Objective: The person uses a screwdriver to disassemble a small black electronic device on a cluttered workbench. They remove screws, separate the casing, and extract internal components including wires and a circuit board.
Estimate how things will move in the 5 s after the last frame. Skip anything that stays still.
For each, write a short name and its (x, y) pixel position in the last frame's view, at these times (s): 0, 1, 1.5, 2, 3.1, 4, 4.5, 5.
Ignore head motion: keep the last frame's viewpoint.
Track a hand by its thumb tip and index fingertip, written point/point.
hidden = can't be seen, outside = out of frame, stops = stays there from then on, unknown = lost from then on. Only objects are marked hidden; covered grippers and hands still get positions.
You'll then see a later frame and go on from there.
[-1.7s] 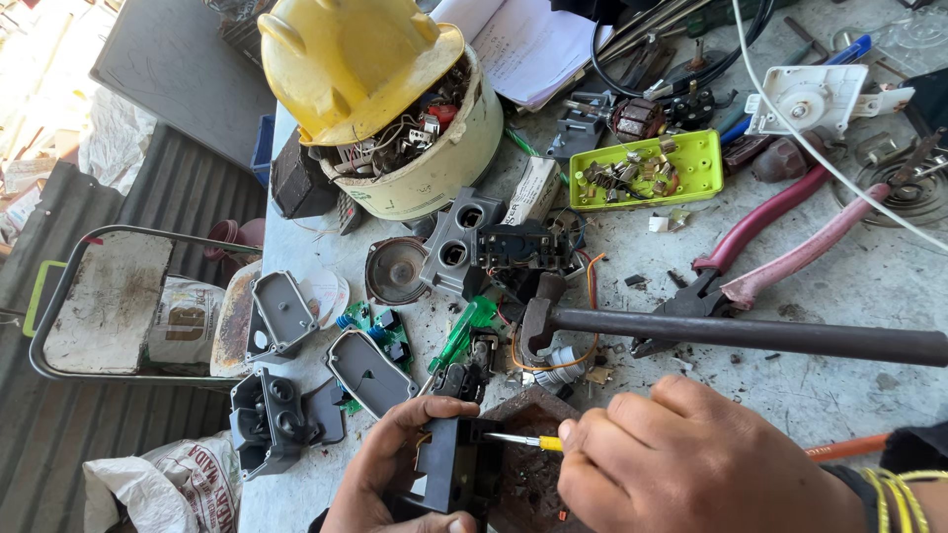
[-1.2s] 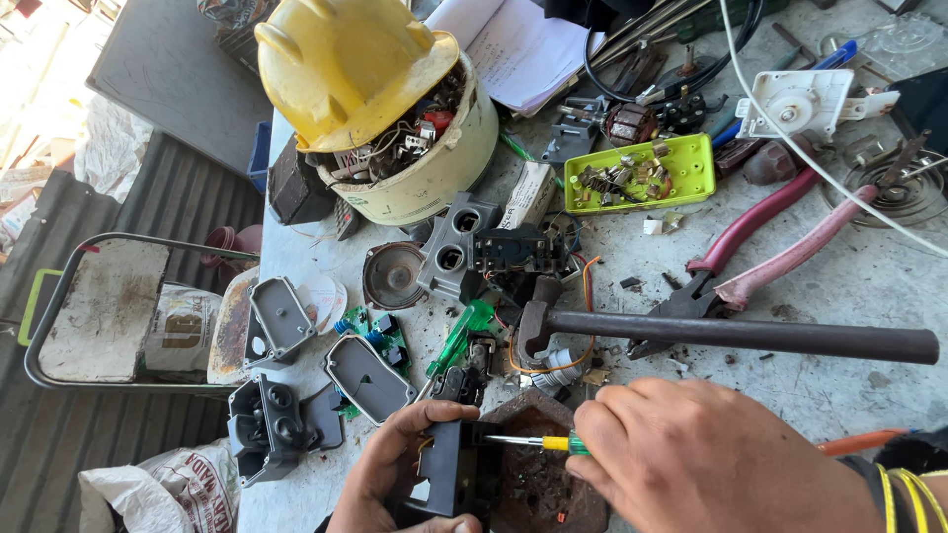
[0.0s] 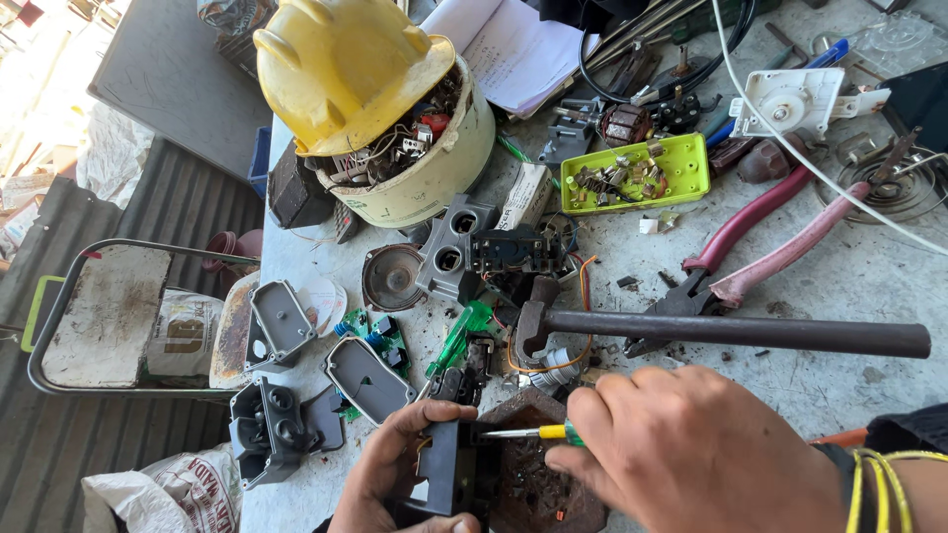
green screwdriver with yellow collar: (560, 432) (552, 435) (552, 447) (572, 462) (546, 452) (545, 451) (556, 458) (556, 453)
left hand: (475, 519)/(448, 410) (480, 529)/(453, 418) (478, 527)/(453, 418) (428, 521)/(434, 419) (465, 515)/(440, 410) (429, 518)/(425, 409) (435, 518)/(429, 412) (445, 520)/(437, 413)
right hand: (578, 473)/(618, 431) (595, 462)/(574, 437) (590, 464)/(576, 434) (602, 507)/(631, 466) (558, 494)/(592, 463) (623, 498)/(573, 431) (583, 499)/(598, 463) (574, 492)/(601, 467)

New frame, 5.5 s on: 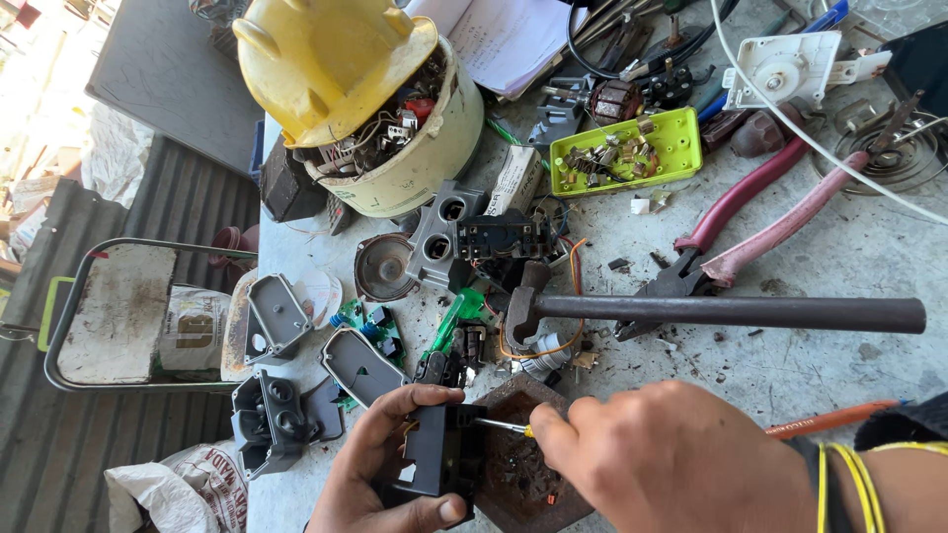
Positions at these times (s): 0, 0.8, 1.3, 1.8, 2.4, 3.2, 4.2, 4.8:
small black electronic device: (441, 452) (452, 457) (470, 442) (455, 436) (465, 435) (474, 430) (468, 436) (471, 439)
green screwdriver with yellow collar: (529, 431) (525, 432) (558, 432) (529, 415) (575, 411) (563, 419) (558, 405) (579, 422)
left hand: (463, 504)/(442, 395) (470, 498)/(455, 394) (453, 408)/(477, 396) (476, 484)/(465, 379) (474, 473)/(471, 383) (475, 464)/(473, 375) (499, 479)/(473, 376) (498, 488)/(481, 384)
right hand: (592, 479)/(559, 416) (594, 470)/(551, 419) (587, 452)/(554, 417) (599, 437)/(551, 398) (596, 435)/(608, 423) (575, 453)/(582, 394) (609, 431)/(570, 392) (599, 460)/(598, 405)

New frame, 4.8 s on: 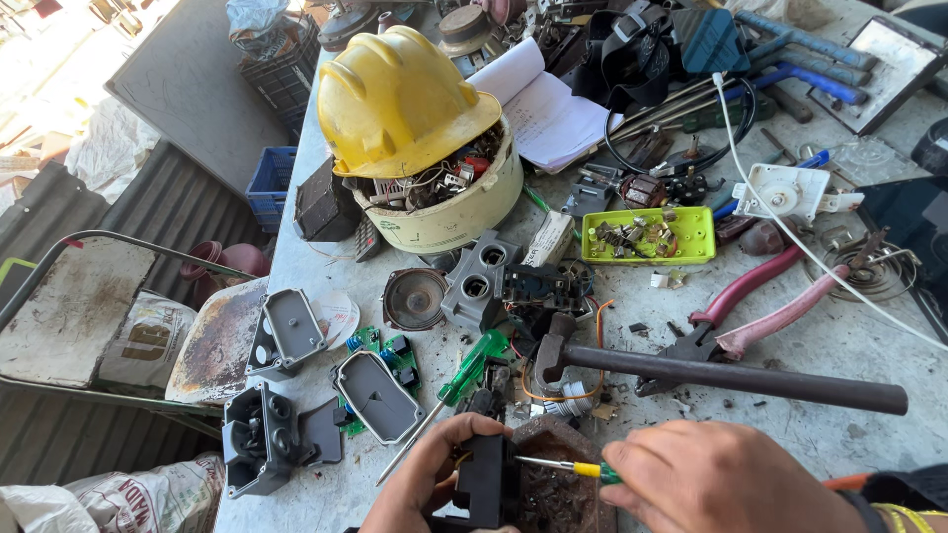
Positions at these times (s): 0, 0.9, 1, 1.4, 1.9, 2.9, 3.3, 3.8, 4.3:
small black electronic device: (487, 478) (471, 471) (469, 473) (474, 471) (441, 502) (432, 479) (428, 483) (428, 473) (434, 482)
green screwdriver with yellow collar: (594, 471) (567, 442) (556, 433) (575, 440) (557, 457) (563, 459) (561, 475) (552, 482) (549, 479)
left hand: (515, 528)/(498, 427) (489, 507)/(465, 410) (493, 511)/(466, 409) (497, 517)/(480, 408) (461, 521)/(450, 411) (439, 495)/(425, 397) (437, 498)/(422, 397) (436, 486)/(423, 395) (443, 494)/(430, 402)
right hand: (611, 509)/(613, 456) (611, 463)/(596, 442) (599, 444)/(563, 413) (592, 467)/(583, 420) (577, 473)/(560, 447) (589, 476)/(558, 447) (588, 497)/(557, 465) (581, 502)/(549, 471) (575, 502)/(545, 470)

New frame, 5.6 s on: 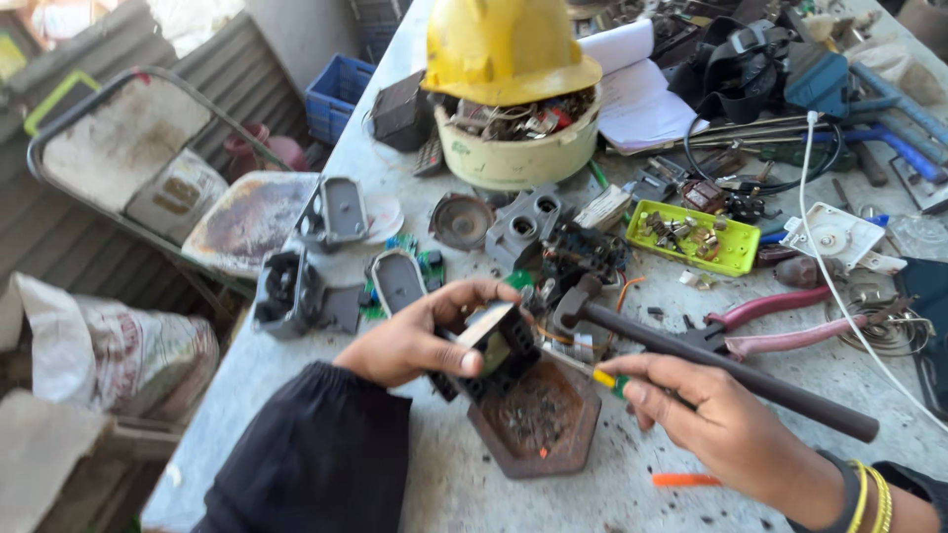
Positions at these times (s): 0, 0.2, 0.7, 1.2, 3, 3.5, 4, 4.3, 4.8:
small black electronic device: (489, 352) (494, 345) (520, 344) (524, 344) (586, 371) (559, 364) (532, 357) (472, 361) (488, 351)
green screwdriver with yellow collar: (610, 382) (606, 390) (617, 376) (606, 381) (685, 418) (640, 403) (599, 389) (575, 380) (580, 373)
left hand: (478, 367)/(519, 299) (481, 361)/(520, 298) (513, 369)/(529, 300) (523, 382)/(537, 304) (578, 415)/(598, 352) (595, 421)/(628, 375) (536, 401)/(552, 330) (480, 407)/(495, 320) (498, 398)/(508, 317)
right hand: (631, 396)/(598, 368) (634, 412)/(606, 382) (637, 402)/(612, 363) (634, 437)/(612, 373) (616, 407)/(619, 359) (585, 358)/(580, 320) unknown

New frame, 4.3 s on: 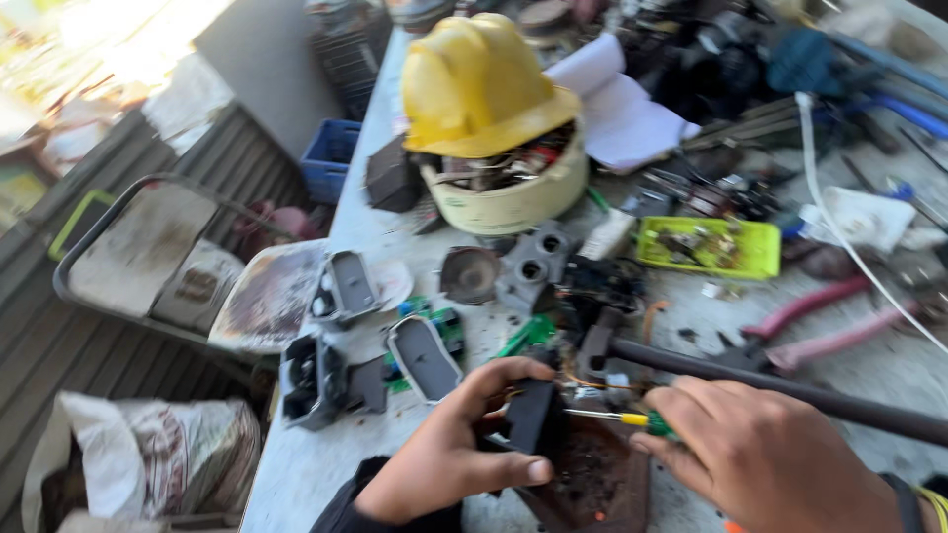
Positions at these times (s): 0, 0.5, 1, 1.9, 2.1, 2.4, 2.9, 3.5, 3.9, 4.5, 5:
small black electronic device: (530, 425) (544, 410) (578, 418) (544, 425) (551, 426) (547, 432) (555, 432) (563, 426) stops
green screwdriver with yellow collar: (641, 420) (645, 415) (722, 380) (666, 456) (663, 463) (662, 458) (665, 451) (653, 434) (666, 440) (661, 435) (666, 428)
left hand: (547, 475)/(545, 376) (563, 461)/(558, 369) (578, 470)/(630, 412) (532, 454)/(547, 377) (540, 465)/(549, 376) (544, 484)/(547, 380) (561, 489)/(558, 376) (578, 473)/(558, 367) stops
right hand: (671, 457)/(671, 405) (693, 444)/(670, 398) (755, 423)/(746, 358) (706, 489)/(669, 445) (705, 490)/(664, 454) (699, 478)/(664, 461) (703, 488)/(661, 441) (709, 478)/(674, 417) (696, 478)/(685, 433) (704, 481)/(685, 425) (714, 475)/(687, 420)

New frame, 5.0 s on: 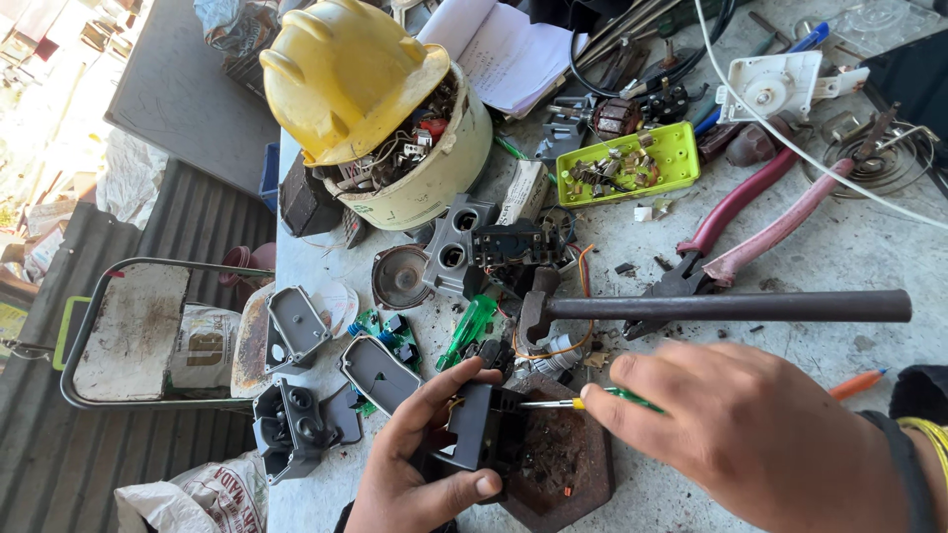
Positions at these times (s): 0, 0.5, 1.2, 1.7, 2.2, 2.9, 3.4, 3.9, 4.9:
small black electronic device: (481, 429) (477, 427) (474, 434) (460, 441) (456, 448) (462, 424) (443, 443) stops
green screwdriver with yellow collar: (581, 404) (578, 406) (573, 412) (529, 409) (512, 408) (478, 406) (463, 443) (479, 444) (472, 440)
left hand: (498, 483)/(472, 365) (495, 480)/(467, 363) (479, 480)/(461, 365) (441, 479)/(441, 369) (418, 475)/(441, 377) (503, 488)/(441, 365) (474, 504)/(435, 385) (474, 501)/(437, 382) (474, 503)/(443, 385)
right hand: (640, 438)/(598, 390) (636, 449)/(591, 391) (612, 458)/(601, 402) (602, 439)/(593, 398) (553, 474)/(553, 443) (517, 444)/(480, 367) (558, 521)/(478, 465) (569, 505)/(495, 468) (563, 506)/(500, 461)

